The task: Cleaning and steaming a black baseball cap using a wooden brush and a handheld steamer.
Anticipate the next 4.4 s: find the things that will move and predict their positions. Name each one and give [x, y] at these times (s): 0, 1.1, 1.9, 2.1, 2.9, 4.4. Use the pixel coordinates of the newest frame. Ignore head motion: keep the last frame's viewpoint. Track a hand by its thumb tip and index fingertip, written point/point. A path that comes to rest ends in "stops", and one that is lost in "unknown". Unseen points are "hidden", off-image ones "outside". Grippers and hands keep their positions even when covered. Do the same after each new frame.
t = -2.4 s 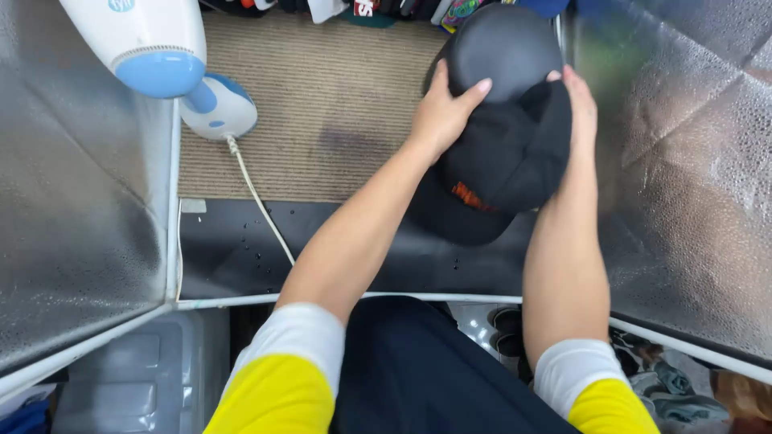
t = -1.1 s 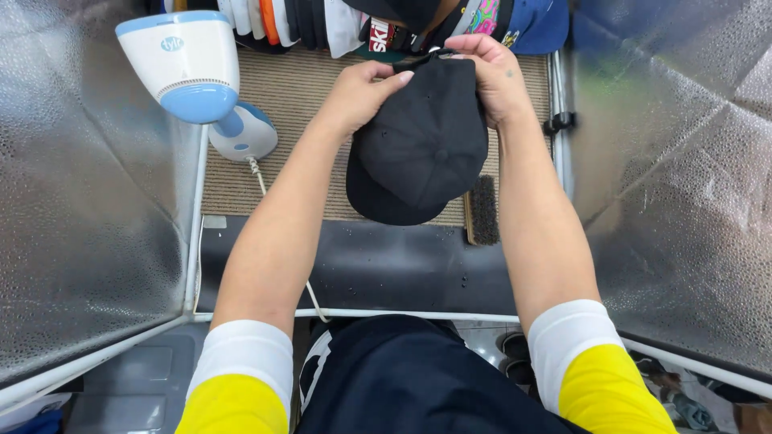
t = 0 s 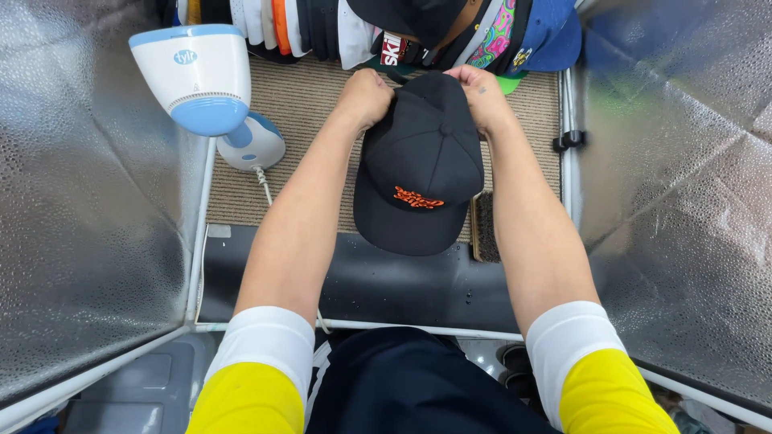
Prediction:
black baseball cap with orange logo: [419, 163] [404, 161] [405, 174] [405, 163] stops
wooden brush: [485, 227] [485, 227] [485, 227] [485, 227] [485, 227] [442, 141]
left hand: [382, 93]/[382, 97] [361, 194]/[359, 192] [364, 196]/[362, 196] [364, 197]/[361, 197] [347, 165]/[349, 180] [430, 201]/[424, 172]
right hand: [438, 81]/[441, 80] [440, 87]/[452, 103] [460, 119]/[456, 123] [454, 118]/[449, 121] [460, 151]/[456, 161] [466, 170]/[458, 132]

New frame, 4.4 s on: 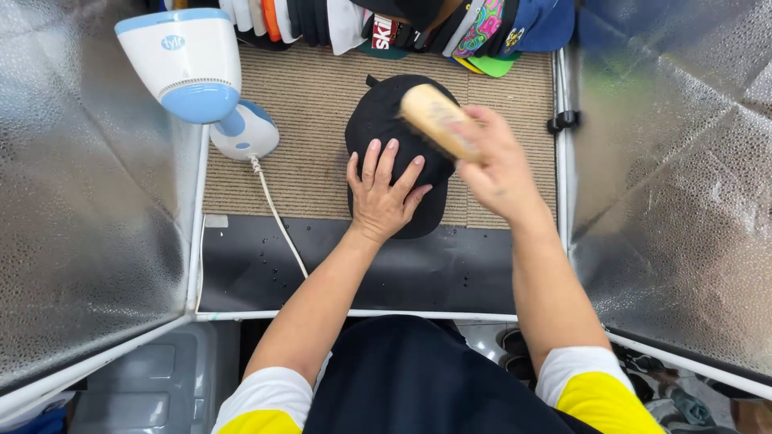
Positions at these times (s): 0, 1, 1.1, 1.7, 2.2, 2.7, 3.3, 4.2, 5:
wooden brush: [442, 123] [430, 101] [454, 78] [469, 89] [473, 133] [470, 171] [446, 100] [432, 105] [323, 122]
left hand: [430, 189]/[424, 160] [430, 186]/[423, 159] [431, 185]/[423, 159] [430, 185]/[423, 160] [428, 189]/[425, 160] [430, 189]/[426, 161] [430, 186]/[422, 160] [412, 122]/[419, 81] [342, 97]/[334, 98]
right hand: [465, 156]/[457, 118] [441, 121]/[439, 91] [459, 93]/[462, 68] [476, 98]/[479, 80] [473, 115]/[469, 111] [472, 157]/[475, 144] [455, 117]/[455, 91] [396, 178]/[398, 165] [398, 177]/[399, 172]

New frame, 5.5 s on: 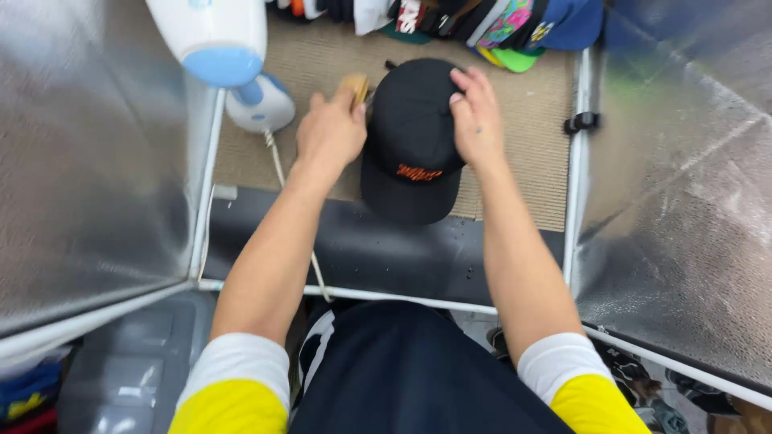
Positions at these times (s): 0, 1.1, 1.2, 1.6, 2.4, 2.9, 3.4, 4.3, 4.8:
wooden brush: [353, 96] [354, 128] [365, 115] [401, 89] [426, 80] [386, 56] [500, 91] [357, 87] [379, 138]
left hand: [365, 109]/[355, 91] [354, 135]/[341, 119] [363, 130]/[350, 111] [407, 113]/[397, 85] [431, 105]/[422, 81] [402, 79]/[389, 62] [498, 96]/[491, 87] [368, 103]/[352, 91] [379, 168]/[362, 142]
right hand: [457, 103]/[454, 78] [456, 92]/[450, 75] [457, 93]/[451, 77] [461, 93]/[461, 87] [479, 98]/[481, 89] [452, 126]/[455, 126] [428, 148]/[432, 139] [434, 151]/[434, 137] [432, 178]/[451, 127]

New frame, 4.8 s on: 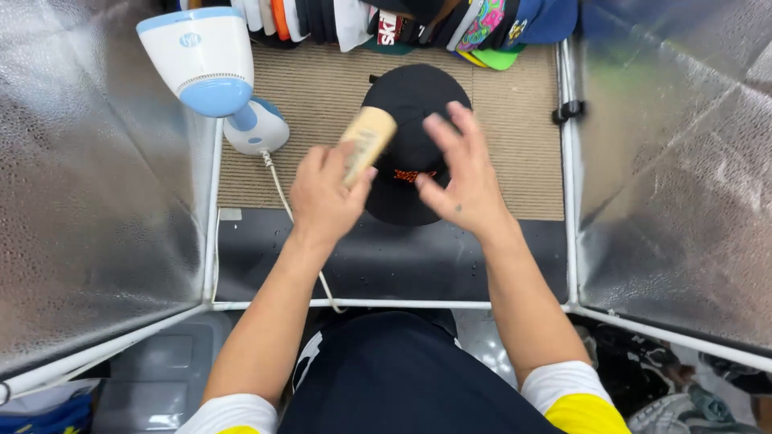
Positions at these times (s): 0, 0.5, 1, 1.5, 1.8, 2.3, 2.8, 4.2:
wooden brush: [365, 145] [397, 151] [418, 161] [502, 143] [506, 149] [436, 185] [434, 146] [478, 143]
left hand: [369, 173]/[350, 150] [375, 195]/[353, 183] [378, 199]/[375, 193] [375, 198]/[372, 190] [374, 197]/[372, 190] [376, 197]/[373, 188] [374, 199]/[372, 191] [376, 197]/[365, 185]
right hand: [420, 177]/[431, 126] [395, 177]/[401, 141] [429, 183]/[434, 162] [479, 162]/[497, 141] [486, 163]/[504, 140] [445, 211]/[452, 185] [435, 178]/[447, 150] [479, 114]/[474, 124]

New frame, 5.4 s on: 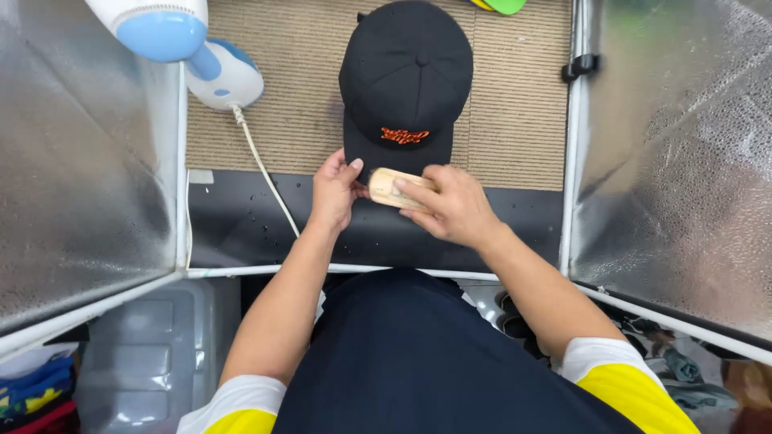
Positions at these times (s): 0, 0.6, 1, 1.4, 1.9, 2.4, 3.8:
black baseball cap with orange logo: [404, 92] [409, 94] [408, 101] [406, 91] [405, 96] [407, 101] [400, 108]
wooden brush: [401, 189] [361, 167] [468, 153] [501, 129] [484, 89] [500, 132] [509, 124]
white and blue handheld steamer: [179, 43] [179, 43] [179, 43] [179, 43] [179, 43] [179, 43] outside
left hand: [358, 160]/[356, 148] [352, 164]/[354, 160] [356, 163]/[360, 162] [363, 165]/[367, 164] [360, 166]/[363, 167] [359, 168]/[362, 164] [217, 28]/outside
right hand: [411, 196]/[413, 169] [368, 189]/[364, 163] [466, 177]/[480, 145] [492, 156]/[501, 130] [494, 84]/[497, 77] [505, 101]/[517, 94] [389, 102]/[415, 44]

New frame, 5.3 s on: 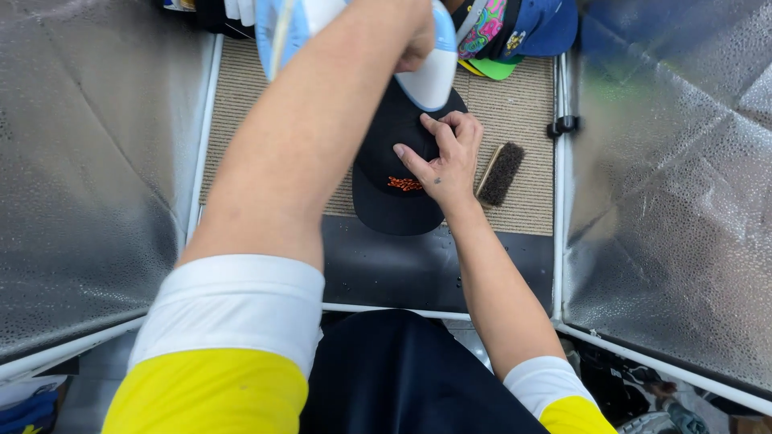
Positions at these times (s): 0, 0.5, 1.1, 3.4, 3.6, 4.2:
white and blue handheld steamer: hidden [373, 37] [366, 35] [317, 112] [306, 109] [305, 179]
right hand: [400, 147]/[425, 117] [400, 146]/[424, 121] [400, 147]/[422, 123] [418, 136]/[430, 122] [419, 139]/[428, 123] [428, 120]/[436, 101]

